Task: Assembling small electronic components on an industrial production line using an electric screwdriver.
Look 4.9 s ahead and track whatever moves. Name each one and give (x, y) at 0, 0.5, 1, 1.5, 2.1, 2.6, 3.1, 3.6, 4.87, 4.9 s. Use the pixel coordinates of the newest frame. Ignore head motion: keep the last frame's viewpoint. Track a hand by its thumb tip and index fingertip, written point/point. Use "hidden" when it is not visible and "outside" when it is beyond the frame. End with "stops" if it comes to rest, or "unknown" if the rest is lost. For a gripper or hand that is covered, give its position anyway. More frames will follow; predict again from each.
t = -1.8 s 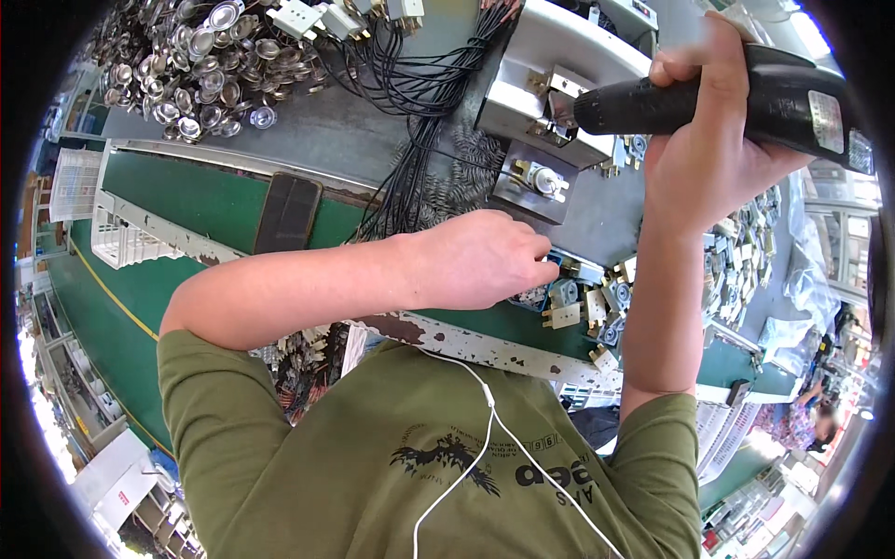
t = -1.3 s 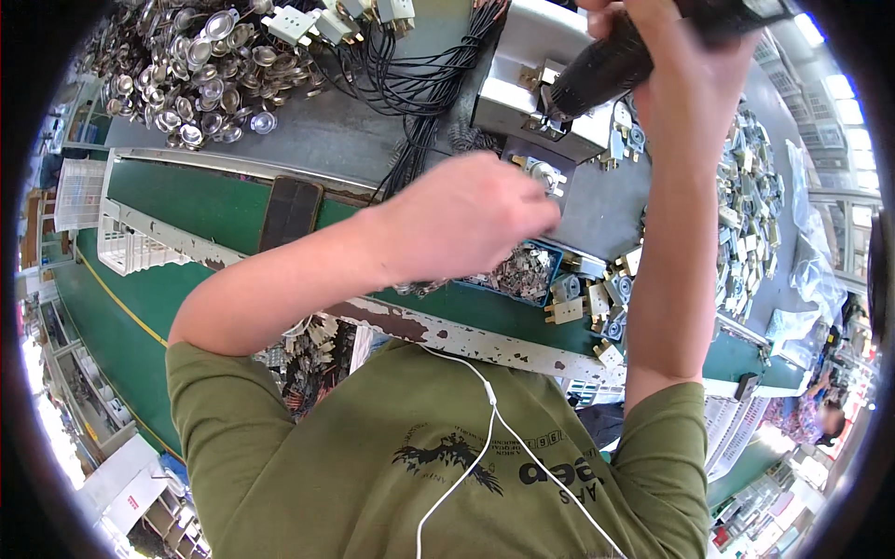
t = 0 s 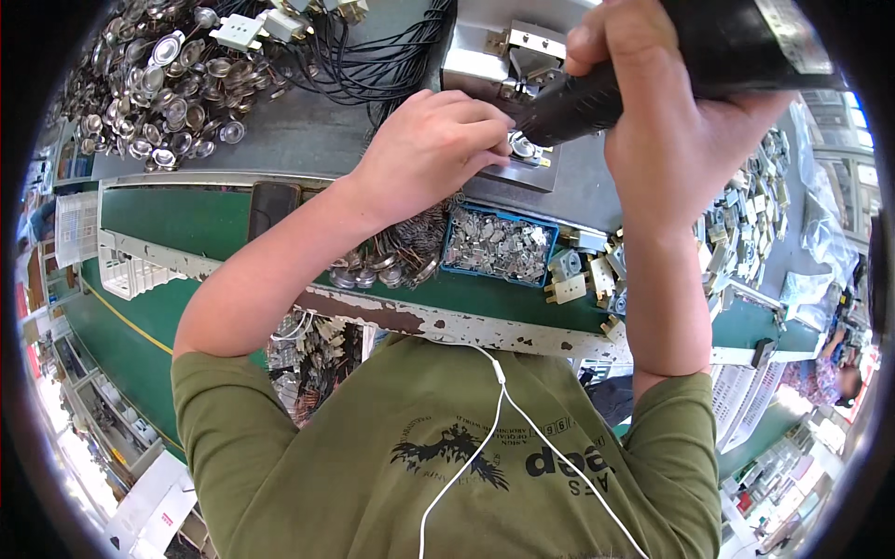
black electric screwdriver: (671, 67) (552, 55) (619, 48) (744, 85) (713, 19) stops
thermostat assembly with metal disc and black lead: (523, 147) (523, 147) (523, 147) (536, 167) (276, 33) hidden hidden hidden hidden hidden
grey thermostat body with brass terminals: hidden hidden hidden hidden (702, 153) (700, 165) (569, 179) (518, 144) hidden hidden
left hand: (499, 161)/(495, 148) (491, 162)/(488, 152) (498, 155)/(490, 133) (507, 179)/(535, 151) (250, 39)/outside (344, 140)/(350, 119) (366, 151)/(373, 135) (394, 139)/(395, 120) (422, 120)/(450, 83) (416, 119)/(447, 85)
right hand: outside outside (492, 11)/outside (737, 14)/(760, 5) (705, 166)/(698, 130) (711, 173)/(702, 143) (572, 199)/(575, 155) (530, 162)/(529, 128) (473, 154)/(477, 140) (472, 158)/(479, 142)

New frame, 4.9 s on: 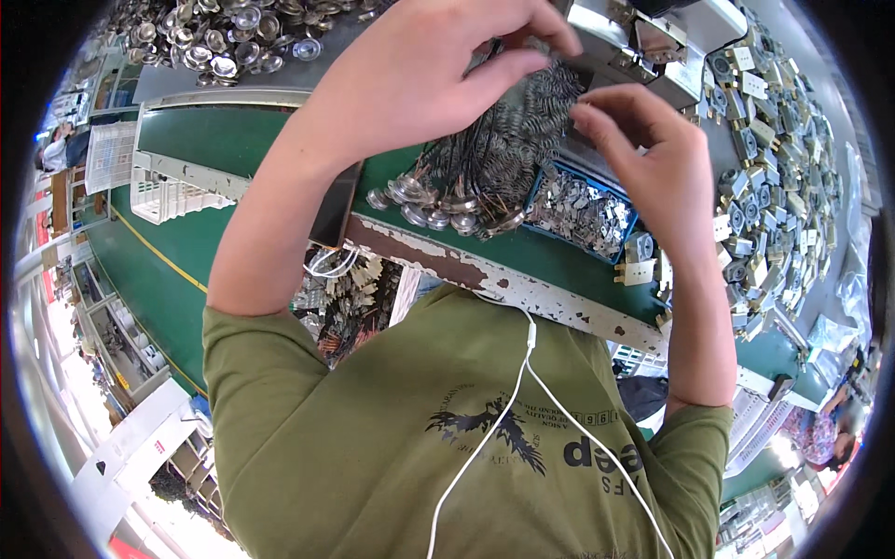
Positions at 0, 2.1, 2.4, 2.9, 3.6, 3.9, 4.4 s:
round metal sensor disc with black lead: hidden (638, 242) (670, 233) (658, 243) (666, 169) (700, 158) (652, 157)
left hand: (544, 57)/(581, 32) (508, 96)/(512, 79) (611, 112)/(618, 97) (620, 127)/(622, 114) (595, 140)/(602, 121) (629, 172)/(612, 160) (578, 135)/(577, 126)
right hand: (578, 115)/(583, 102) (590, 247)/(583, 189) (633, 214)/(623, 170) (613, 238)/(624, 182) (665, 172)/(639, 134) (705, 172)/(696, 138) (649, 168)/(632, 134)

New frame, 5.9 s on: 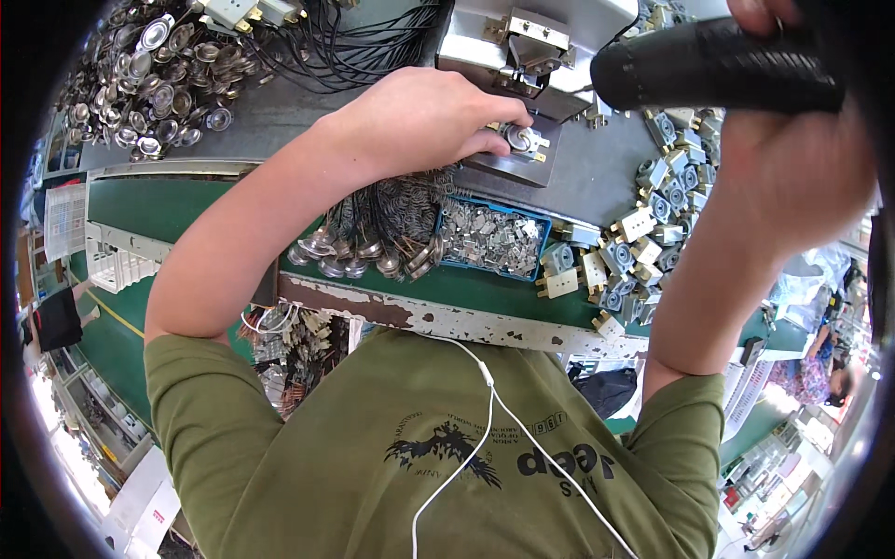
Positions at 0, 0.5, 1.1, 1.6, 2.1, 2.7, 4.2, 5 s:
black electric screwdriver: (734, 70) (712, 19) (699, 20) (711, 92) (703, 104) (682, 98) (721, 48) (719, 57)
left hand: (503, 152)/(522, 122) (491, 152)/(511, 133) (498, 155)/(511, 133) (500, 148)/(520, 124) (500, 153)/(517, 125) (502, 147)/(526, 121) (500, 253)/(505, 242) (492, 194)/(499, 189)

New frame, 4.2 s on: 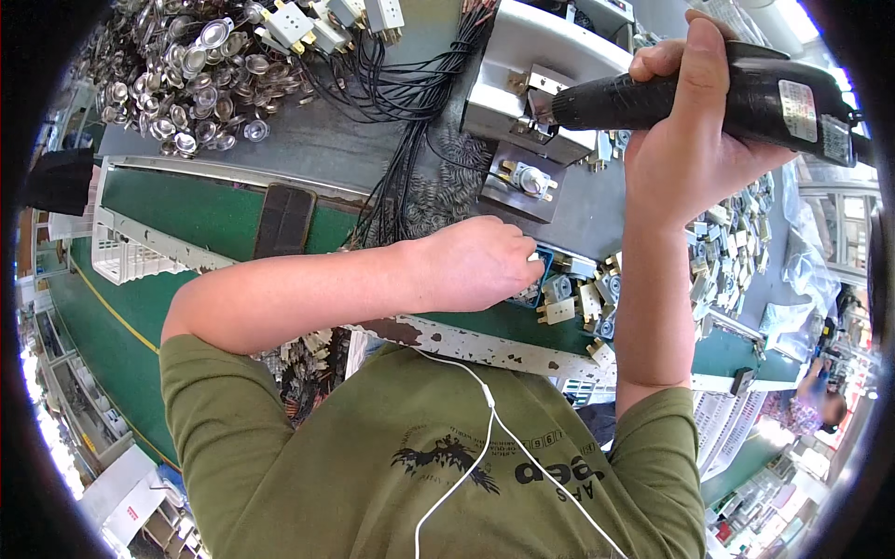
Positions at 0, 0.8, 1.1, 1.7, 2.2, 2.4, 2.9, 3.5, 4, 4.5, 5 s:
black electric screwdriver: (706, 101) (703, 109) (696, 143) (658, 108) (579, 103) (596, 98) (593, 95) (570, 81) stops
grey thermostat body with brass terminals: (526, 179) (526, 179) (526, 179) (526, 179) (526, 179) (526, 179) (526, 179) (534, 167) (417, 136) (312, 122) (312, 122)
grey thermostat body with brass terminals: hidden hidden hidden hidden hidden hidden hidden hidden (655, 198) (607, 220) (528, 176)
left hand: (507, 281)/(512, 271) (506, 225)/(513, 221) (505, 189)/(503, 181) (492, 188)/(501, 180) (507, 181)/(505, 156) (502, 188)/(502, 159) (502, 188)/(503, 157) (492, 159)/(519, 136) (367, 149)/(376, 121) (479, 222)/(476, 217) (409, 115)/(415, 95)
right hand: (697, 33)/(721, 37) (671, 44)/(694, 32) (677, 57)/(693, 44) (570, 54)/(631, 25) (524, 36)/outside (535, 36)/(602, 13) (533, 51)/(626, 1) (665, 188)/(654, 162) (644, 214)/(646, 179) (586, 231)/(611, 185) (540, 194)/(537, 175)

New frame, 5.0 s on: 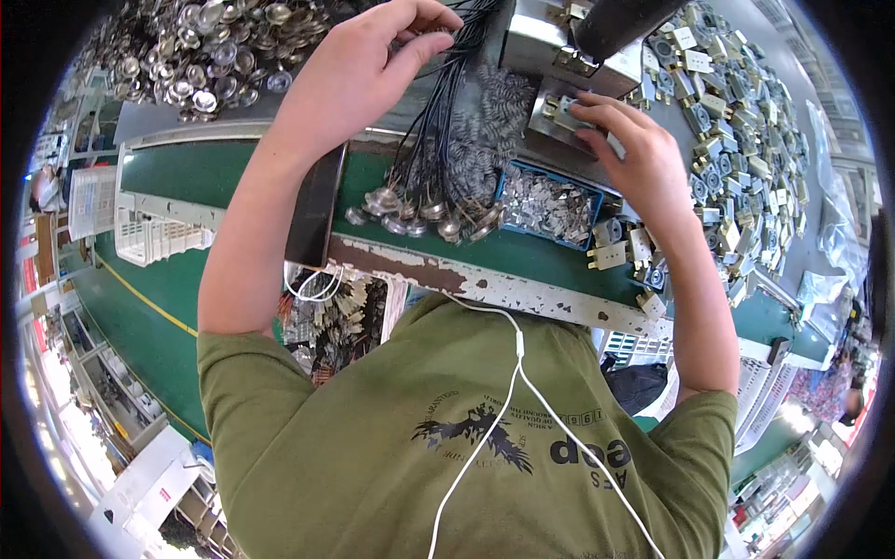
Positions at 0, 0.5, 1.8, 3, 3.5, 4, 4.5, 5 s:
round metal sensor disc with black lead: hidden hidden (626, 193) (616, 183) (612, 190) (616, 175) (630, 146) (626, 116)
left hand: (447, 45)/(451, 27) (428, 60)/(433, 42) (535, 95)/(545, 76) unknown
right hand: (584, 132)/(580, 112) (510, 176)/(475, 162) (589, 166)/(590, 150) (594, 199)/(603, 158) (591, 205)/(600, 165) (597, 197)/(609, 147) (612, 162)/(610, 131) (636, 118)/(614, 97)

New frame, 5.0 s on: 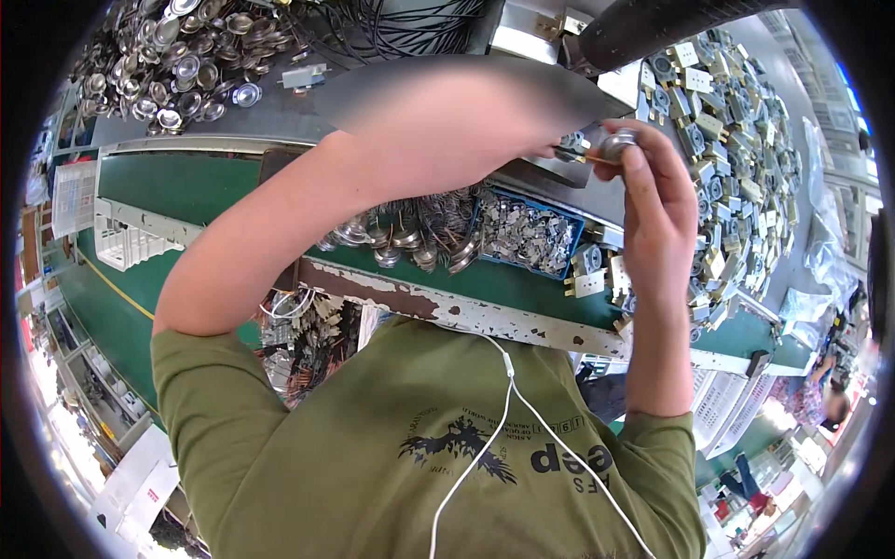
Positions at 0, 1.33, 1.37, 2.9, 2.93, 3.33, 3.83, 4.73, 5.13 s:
black electric screwdriver: (657, 25) (657, 25) (657, 25) outside outside outside (751, 98) (729, 109) (708, 107)
round metal sensor disc with black lead: (618, 145) (561, 135) stops
left hand: (528, 154)/(535, 142) (533, 142)/(552, 121) (532, 141)/(553, 120) (531, 145)/(557, 125) (536, 145)/(562, 125) (533, 144)/(559, 126) (533, 145)/(558, 123) (536, 139)/(567, 119) (536, 138)/(558, 121)

